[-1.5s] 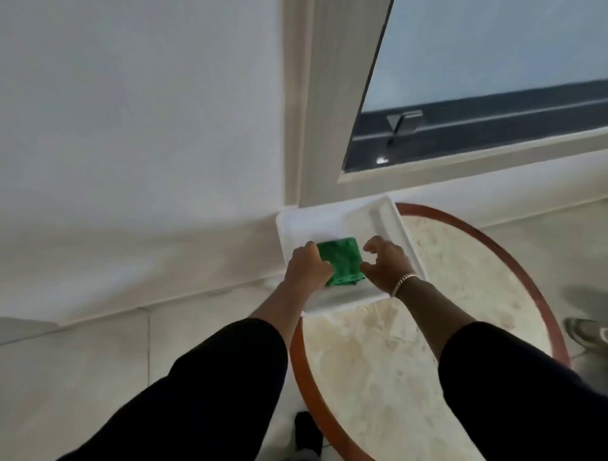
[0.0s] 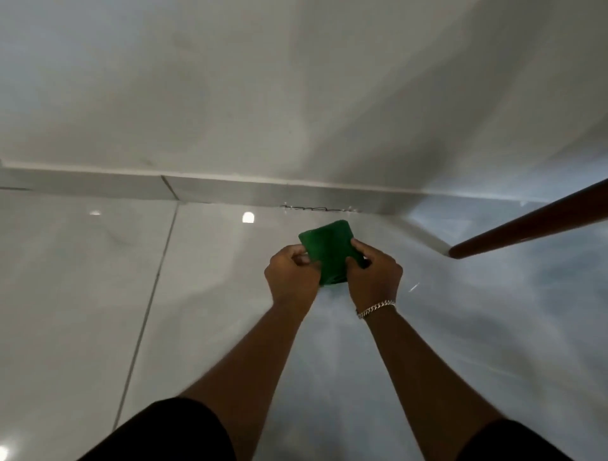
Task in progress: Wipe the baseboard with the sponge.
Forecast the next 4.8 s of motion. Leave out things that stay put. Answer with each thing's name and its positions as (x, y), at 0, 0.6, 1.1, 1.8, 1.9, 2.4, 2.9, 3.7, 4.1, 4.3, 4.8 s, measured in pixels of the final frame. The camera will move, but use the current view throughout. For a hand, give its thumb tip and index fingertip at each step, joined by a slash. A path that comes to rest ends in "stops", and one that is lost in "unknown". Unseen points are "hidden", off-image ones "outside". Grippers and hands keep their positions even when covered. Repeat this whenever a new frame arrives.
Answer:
green sponge: (331, 251) (354, 229) (293, 224) (307, 222) (344, 224) (267, 219) (317, 218) (326, 217) (323, 219) (402, 221) (280, 220)
left hand: (311, 266)/(314, 257) (255, 262)/(234, 227) (253, 261)/(232, 225) (243, 266)/(222, 228) (236, 270)/(213, 232) (234, 269)/(211, 231) (240, 266)/(216, 228) (245, 262)/(219, 223) stops
right hand: (352, 260)/(355, 240) (344, 234)/(365, 220) (283, 227)/(302, 215) (305, 242)/(317, 226) (341, 237)/(356, 225) (265, 237)/(275, 216) (318, 229)/(319, 229) (321, 229)/(326, 223) (320, 234)/(327, 220) (396, 224)/(410, 219) (275, 232)/(289, 214)

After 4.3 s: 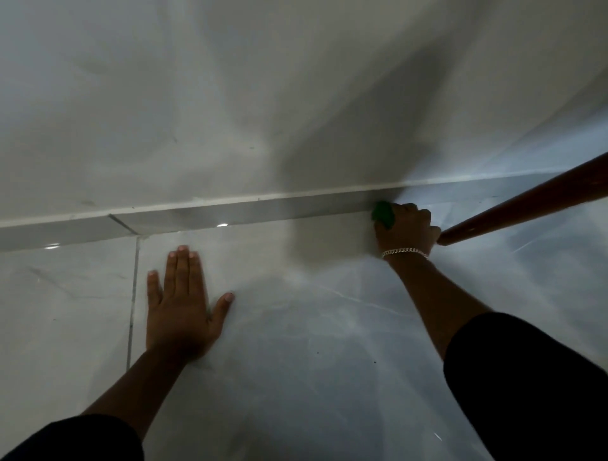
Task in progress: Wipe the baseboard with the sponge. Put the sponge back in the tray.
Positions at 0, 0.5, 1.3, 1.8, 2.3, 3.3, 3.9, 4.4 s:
green sponge: (387, 216) (259, 237) (234, 236) (277, 226) (359, 220) (263, 227) (201, 311) hidden
left hand: (229, 294)/(193, 256) (228, 293)/(192, 255) (227, 293)/(190, 254) (225, 298)/(186, 259) (224, 300)/(186, 259) (225, 299)/(187, 259) (152, 295)/(208, 296) unknown
right hand: (381, 220)/(394, 211) (256, 252)/(267, 229) (230, 255)/(247, 236) (270, 238)/(288, 226) (351, 226)/(367, 211) (260, 246)/(262, 237) (182, 297)/(203, 275) unknown

